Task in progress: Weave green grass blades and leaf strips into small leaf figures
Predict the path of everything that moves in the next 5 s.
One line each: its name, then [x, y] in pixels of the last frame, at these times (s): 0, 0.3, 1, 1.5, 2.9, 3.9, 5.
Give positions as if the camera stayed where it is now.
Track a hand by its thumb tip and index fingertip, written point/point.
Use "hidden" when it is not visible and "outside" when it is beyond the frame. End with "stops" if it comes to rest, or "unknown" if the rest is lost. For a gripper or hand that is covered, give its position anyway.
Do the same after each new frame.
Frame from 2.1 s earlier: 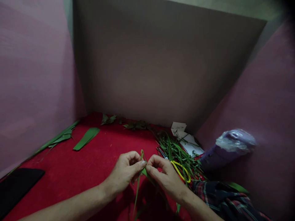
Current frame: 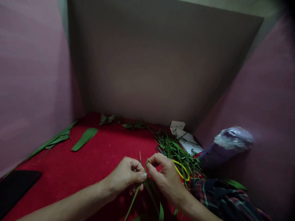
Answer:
folded grass blade with long strands: [146, 175] [146, 175] [145, 172] [145, 172] [142, 169] [137, 175] [123, 160]
left hand: [149, 173]/[142, 178] [149, 172]/[142, 178] [148, 169]/[142, 174] [149, 171]/[143, 175] [144, 162]/[140, 169] [137, 172]/[135, 177] [123, 157]/[120, 162]
right hand: [150, 164]/[150, 169] [149, 161]/[147, 166] [147, 162]/[146, 166] [148, 163]/[148, 167] [145, 165]/[148, 170] [141, 175]/[143, 177] [157, 159]/[155, 163]

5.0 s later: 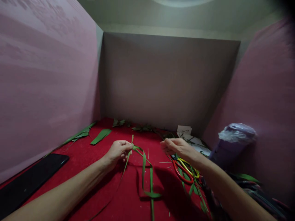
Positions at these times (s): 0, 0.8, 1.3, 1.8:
folded grass blade with long strands: [135, 149] [145, 158] [145, 161] [138, 154]
left hand: [135, 145]/[132, 150] [143, 150]/[145, 161] [146, 157]/[144, 163] [137, 150]/[134, 155]
right hand: [164, 143]/[163, 149] [146, 160]/[149, 167] [145, 162]/[148, 169] [152, 170]/[147, 160]

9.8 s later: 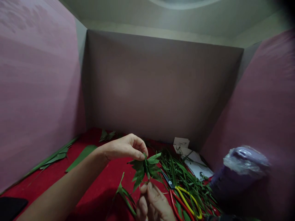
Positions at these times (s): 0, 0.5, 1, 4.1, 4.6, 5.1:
woven leaf butterfly: [146, 167] [145, 166] [145, 167] [131, 142] stops
left hand: [145, 160]/[147, 158] [144, 157]/[144, 157] [144, 157]/[144, 157] [123, 142]/[127, 141] [130, 135]/[128, 139] [116, 177]/[116, 178]

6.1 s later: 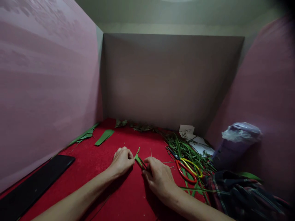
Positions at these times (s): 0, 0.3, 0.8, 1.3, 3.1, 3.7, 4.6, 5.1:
wide cut leaf piece: hidden hidden hidden hidden hidden [152, 152] [145, 179] [139, 190]
left hand: [131, 159]/[131, 161] [131, 158]/[132, 160] [110, 136]/[110, 136] [104, 139]/[104, 136] unknown
right hand: [147, 171]/[145, 165] [146, 165]/[147, 160] [136, 183]/[135, 177] [127, 213]/[129, 215] outside [154, 162]/[152, 161] [146, 174]/[146, 175] [153, 165]/[155, 171]

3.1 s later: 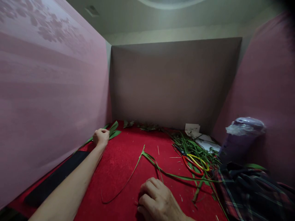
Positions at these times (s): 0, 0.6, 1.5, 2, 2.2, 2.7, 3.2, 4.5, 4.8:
wide cut leaf piece: hidden [160, 144] [154, 167] [150, 175] [151, 181] [157, 189] [157, 190] [156, 186] [155, 184]
right hand: [138, 202]/[142, 203] [162, 151]/[160, 152] [155, 162]/[155, 164] [161, 155]/[163, 160] [162, 156]/[163, 162] [161, 159]/[163, 164] stops

